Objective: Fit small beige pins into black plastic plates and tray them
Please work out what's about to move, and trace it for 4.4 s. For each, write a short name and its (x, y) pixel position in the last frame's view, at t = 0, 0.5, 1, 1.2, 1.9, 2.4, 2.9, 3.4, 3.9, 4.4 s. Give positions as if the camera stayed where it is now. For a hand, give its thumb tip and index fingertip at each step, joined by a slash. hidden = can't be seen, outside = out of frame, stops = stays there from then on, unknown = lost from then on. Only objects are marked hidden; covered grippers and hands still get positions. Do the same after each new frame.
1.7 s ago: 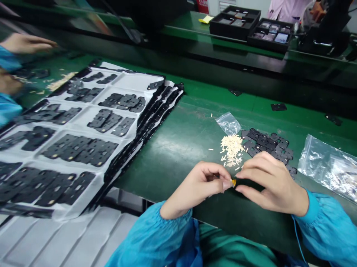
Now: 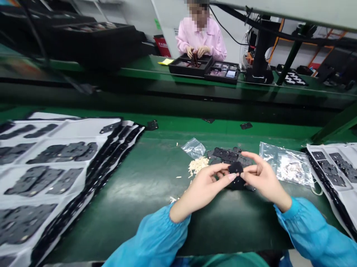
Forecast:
black plastic plate: (236, 170) (207, 183) (197, 184) (196, 181) (191, 171) stops
small gold and black insert: hidden hidden (217, 185) (218, 185) (213, 194) (212, 194) (212, 194) (212, 195) (212, 194) (214, 191)
left hand: (235, 175)/(235, 173) (220, 176)/(218, 181) (208, 188)/(211, 178) (207, 186)/(211, 178) (204, 182)/(208, 172) stops
right hand: (240, 175)/(241, 154) (228, 178)/(231, 167) (218, 184)/(219, 186) (218, 185)/(220, 188) (214, 194)/(216, 198) (213, 195)/(215, 200) (213, 195)/(215, 200) (213, 195)/(214, 201) (213, 195)/(215, 200) (212, 188)/(217, 196)

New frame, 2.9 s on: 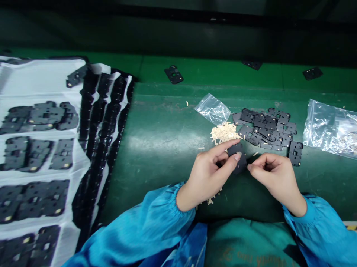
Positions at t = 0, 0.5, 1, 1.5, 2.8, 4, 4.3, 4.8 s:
left hand: (239, 156)/(240, 141) (239, 156)/(241, 141) (240, 156)/(242, 141) (239, 155)/(240, 141) (238, 153)/(239, 140) (241, 154)/(240, 141) (245, 160)/(241, 142) (245, 158)/(244, 144)
right hand: (249, 167)/(252, 173) (249, 167)/(251, 173) (249, 168)/(252, 173) (250, 162)/(255, 169) (247, 163)/(251, 168) (244, 170)/(247, 173) (244, 169)/(248, 178) (240, 169)/(247, 181)

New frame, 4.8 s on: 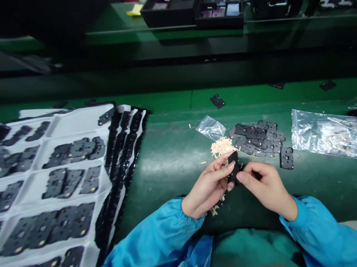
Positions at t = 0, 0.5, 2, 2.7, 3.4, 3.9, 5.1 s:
black plastic plate: (233, 168) (235, 149) (264, 173) (264, 173) (264, 173) hidden hidden
small gold and black insert: hidden hidden hidden (231, 190) (225, 195) (225, 194) (233, 173)
left hand: (238, 165)/(238, 154) (226, 157)/(220, 140) (218, 194)/(221, 188) (225, 195)/(225, 198) (213, 193)/(216, 194) (220, 197)/(227, 196) (228, 178)/(232, 174)
right hand: (234, 175)/(244, 187) (233, 155)/(251, 164) (232, 192)/(230, 189) (238, 192)/(238, 193) (227, 197)/(228, 194) (223, 196)/(230, 197) (236, 173)/(236, 178)

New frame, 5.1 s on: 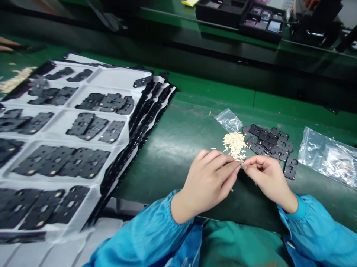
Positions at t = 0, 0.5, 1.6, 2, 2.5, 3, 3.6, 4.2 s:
small gold and black insert: (242, 165) (242, 167) (244, 165) (243, 166) (245, 165) (245, 165) (250, 165) (270, 156)
left hand: (237, 168)/(240, 166) (239, 169)/(240, 169) (238, 161)/(240, 169) (240, 162)/(239, 166) (244, 166)/(246, 171) (233, 157)/(232, 161) (245, 168)/(251, 172) (259, 179)/(254, 169)
right hand: (244, 166)/(242, 171) (243, 169)/(240, 174) (246, 170)/(244, 172) (246, 169)/(243, 173) (248, 169)/(243, 172) (249, 168)/(245, 173) (252, 166)/(250, 162) (271, 156)/(272, 159)

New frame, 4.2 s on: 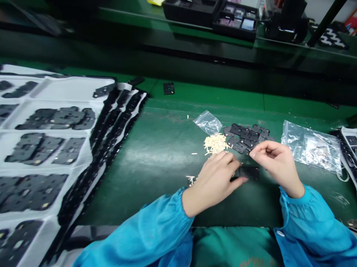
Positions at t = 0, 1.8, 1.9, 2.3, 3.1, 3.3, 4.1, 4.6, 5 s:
black plastic plate: (169, 88) (185, 91) (190, 96) (244, 157) (226, 147) stops
small gold and black insert: (249, 154) (255, 150) (256, 151) (251, 153) (240, 158) (238, 159) stops
left hand: (244, 178)/(238, 169) (186, 86)/(180, 85) unknown
right hand: (250, 154)/(252, 157) (256, 149)/(257, 152) (256, 149)/(258, 152) (245, 155)/(246, 144) (243, 159)/(242, 161) (242, 159)/(242, 165) (241, 161)/(240, 167) stops

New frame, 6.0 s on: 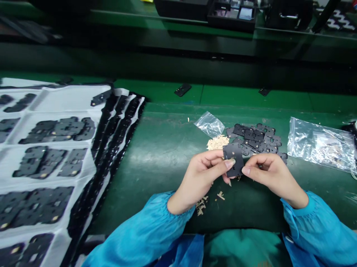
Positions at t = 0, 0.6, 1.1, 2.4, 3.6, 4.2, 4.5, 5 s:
black plastic plate: (234, 161) (236, 159) (234, 163) (213, 200) (223, 191) (227, 178) (227, 192) (231, 207)
left hand: (237, 162)/(237, 162) (239, 163)/(235, 163) (237, 169)/(232, 174) (223, 198)/(227, 193) (231, 191)/(237, 169) (233, 179)/(233, 150) (234, 183)/(251, 173) (241, 203)/(256, 216)
right hand: (239, 169)/(243, 177) (242, 168)/(244, 174) (234, 174)/(243, 182) (231, 202)/(228, 201) (242, 194)/(248, 189) (248, 179)/(248, 175) (246, 193)/(248, 188) (242, 217)/(247, 205)

